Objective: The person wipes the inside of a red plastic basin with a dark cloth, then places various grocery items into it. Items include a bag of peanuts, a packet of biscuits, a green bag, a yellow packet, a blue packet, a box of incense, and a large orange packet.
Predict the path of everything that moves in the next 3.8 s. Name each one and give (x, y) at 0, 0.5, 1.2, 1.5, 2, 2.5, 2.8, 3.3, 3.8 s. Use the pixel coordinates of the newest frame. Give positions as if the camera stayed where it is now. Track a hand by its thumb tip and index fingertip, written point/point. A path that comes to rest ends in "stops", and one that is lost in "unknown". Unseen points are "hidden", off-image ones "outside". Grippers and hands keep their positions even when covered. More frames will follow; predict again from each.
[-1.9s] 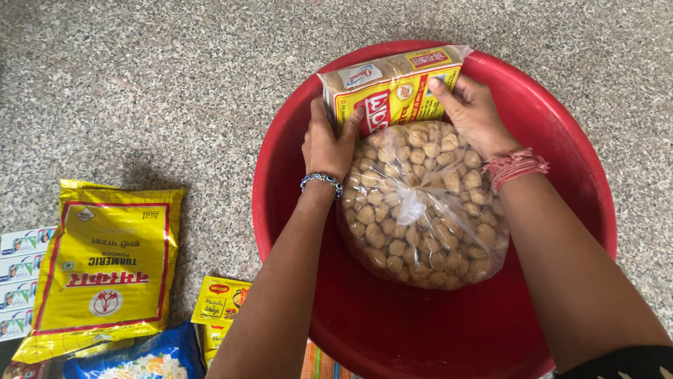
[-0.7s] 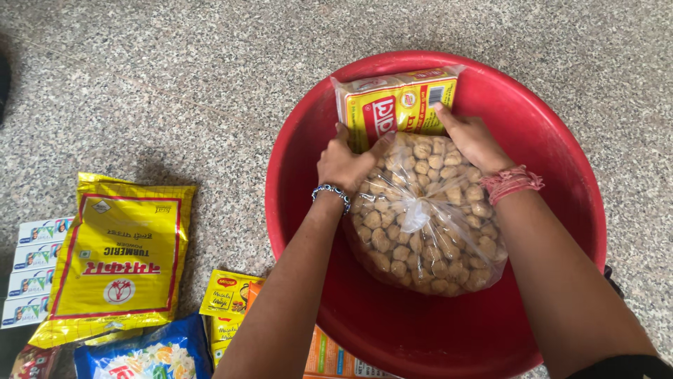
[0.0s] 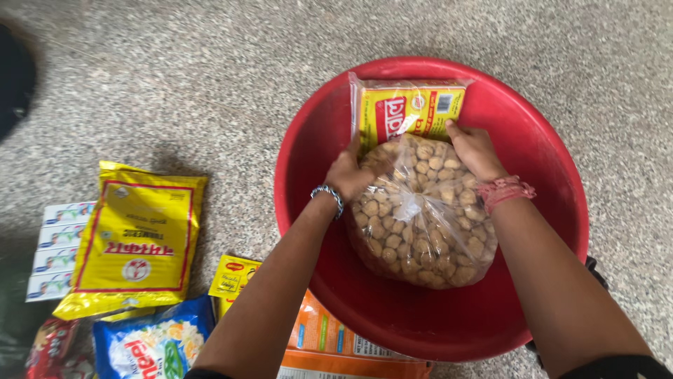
clear bag of round tan chunks: (422, 211) (423, 215) (424, 223) (424, 227) (432, 229) stops
flat yellow pack with red label in clear wrap: (408, 112) (412, 128) stops
left hand: (398, 161)/(356, 129) (387, 199)/(365, 153) (376, 220)/(346, 167) (371, 227)/(355, 178) (317, 214)/(292, 154) (227, 234)/(194, 179) (173, 254)/(132, 202) (114, 295)/(73, 254) (29, 326)/outside
right hand: (448, 123)/(449, 134) (436, 135)/(442, 131) (411, 167)/(426, 142) (408, 172)/(420, 148) (352, 187)/(365, 152) (281, 234)/(289, 189) (239, 261)/(241, 212) (177, 307)/(168, 260) (134, 326)/(122, 281)

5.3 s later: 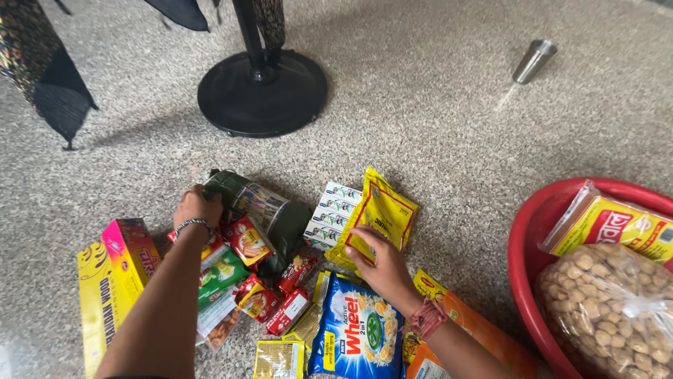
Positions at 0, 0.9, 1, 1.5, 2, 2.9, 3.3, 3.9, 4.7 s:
dark green drawstring bag: (258, 213) (251, 192) (254, 186) (306, 159) (372, 173) (594, 253) (609, 225) (614, 224) (596, 201)
left hand: (219, 195)/(201, 190) (214, 162)/(201, 162) (229, 153)/(217, 148) (278, 117)/(268, 115) (357, 122)/(345, 116) outside outside (622, 256)/(543, 172) (598, 241)/(541, 168)
right hand: (347, 249)/(352, 231) (366, 250)/(369, 232) (369, 249)/(372, 231) (408, 252)/(410, 231) (451, 250)/(453, 225) (601, 301)/(603, 179) (641, 245)/(598, 206) outside/(612, 220) (672, 242)/(596, 211)

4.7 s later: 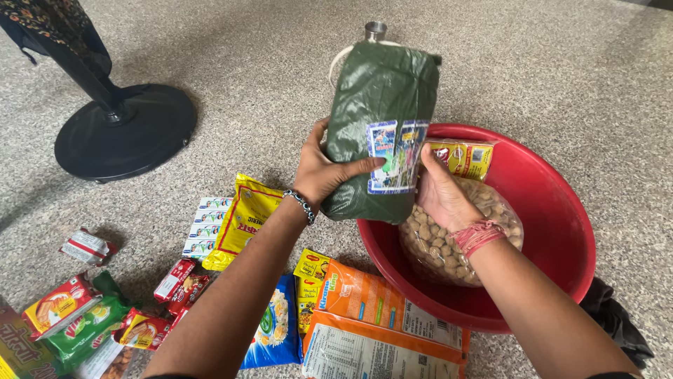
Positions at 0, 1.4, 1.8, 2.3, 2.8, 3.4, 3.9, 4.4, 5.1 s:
dark green drawstring bag: (379, 133) (345, 104) (348, 123) (365, 142) (393, 142) (375, 118) (365, 163) (395, 176) (572, 132)
left hand: (377, 163)/(340, 119) (351, 111)/(328, 97) (301, 107)/(333, 101) (309, 111)/(344, 117) (353, 129)/(333, 111) (388, 149)/(349, 107) (326, 128)/(355, 130) (356, 127)/(385, 144) (377, 197)/(365, 175)
right hand: (428, 146)/(400, 141) (360, 186)/(395, 128) (394, 155)/(412, 116) (409, 159)/(383, 158) (404, 162)/(402, 148) (373, 182)/(420, 114) (391, 159)/(414, 111) (433, 154)/(415, 155) (545, 135)/(604, 104)

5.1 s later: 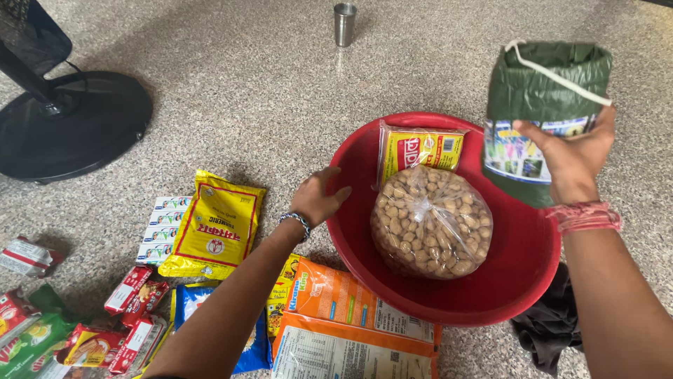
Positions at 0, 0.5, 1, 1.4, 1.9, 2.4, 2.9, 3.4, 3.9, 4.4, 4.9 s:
dark green drawstring bag: (544, 121) (519, 167) (513, 163) (541, 127) (517, 148) (520, 150) (517, 148) (517, 150) (514, 156) stops
left hand: (348, 193)/(335, 170) (359, 209)/(340, 170) (353, 204)/(337, 170) (353, 206)/(342, 173) (350, 207)/(339, 170) (342, 213)/(330, 172) (341, 215)/(330, 171) (344, 218)/(333, 173) (348, 223)/(325, 176) (343, 207)/(310, 174) (260, 218)/(228, 188)
right hand: (517, 124)/(576, 91) (499, 166)/(545, 142) (497, 161)/(540, 135) (524, 140)/(584, 123) (499, 163)/(545, 151) (500, 168)/(563, 168) (484, 165)/(536, 114) (481, 175)/(537, 116) (475, 188)/(500, 167) (418, 189)/(434, 164) (349, 191)/(362, 161)

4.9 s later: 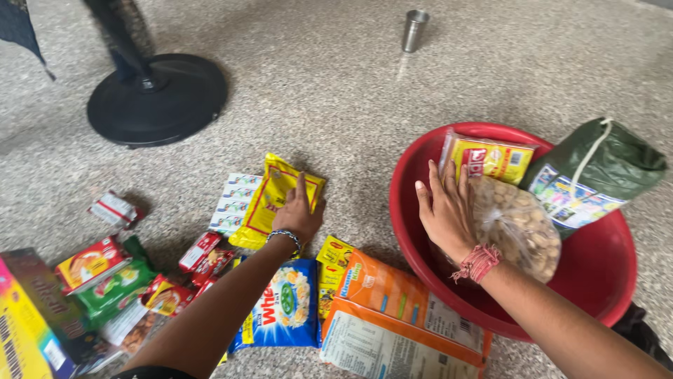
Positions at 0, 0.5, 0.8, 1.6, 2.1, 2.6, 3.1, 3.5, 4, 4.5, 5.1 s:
yellow turmeric powder packet: (277, 202) (277, 202) (277, 202) (277, 202) (277, 202) (277, 202) (277, 202) (283, 205) (290, 202) (312, 180) (426, 137)
red and orange biscuit packet: (91, 264) (91, 264) (91, 264) (91, 264) (93, 268) (134, 249) (167, 237) stops
left hand: (324, 204)/(297, 173) (283, 208)/(253, 181) (265, 208)/(237, 180) (170, 220)/(133, 200) (158, 245)/(127, 217) (208, 232)/(186, 206) (240, 220)/(219, 211) (277, 224)/(249, 213) (283, 216)/(267, 213) (302, 179)/(293, 180) (399, 201)/(382, 175)
right hand: (419, 188)/(433, 161) (371, 197)/(382, 170) (355, 211)/(364, 184) (351, 224)/(357, 199) (349, 228)/(355, 205) (348, 235)/(354, 212) (348, 238)/(353, 218) (344, 241)/(350, 222) (343, 242)/(348, 225) (343, 218)/(342, 228) (454, 140)/(417, 142)

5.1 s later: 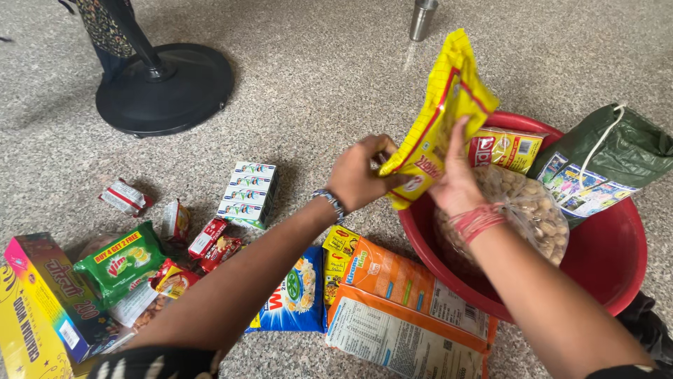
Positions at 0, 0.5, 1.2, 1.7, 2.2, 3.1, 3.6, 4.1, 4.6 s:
red plastic basin: (517, 221) (517, 221) (517, 221) (517, 221) (517, 221) (517, 221) (520, 216) (513, 211) (505, 209)
yellow turmeric powder packet: (440, 118) (465, 106) (434, 133) (431, 141) (424, 123) (418, 142) (416, 161) stops
left hand: (411, 182)/(394, 156) (447, 160)/(436, 130) (453, 166)/(443, 157) (409, 132)/(387, 117) (440, 175)/(441, 141) (424, 210)/(421, 178) (406, 251)/(406, 210) (356, 243)/(352, 210) (313, 248)/(305, 217)
right hand: (468, 122)/(428, 126) (495, 93)/(466, 94) (459, 111)/(441, 125) (457, 130)/(466, 123) (429, 149)/(448, 130) (423, 187)/(433, 157) (419, 263)/(424, 226) (414, 255)/(420, 223) (389, 223)/(401, 189)

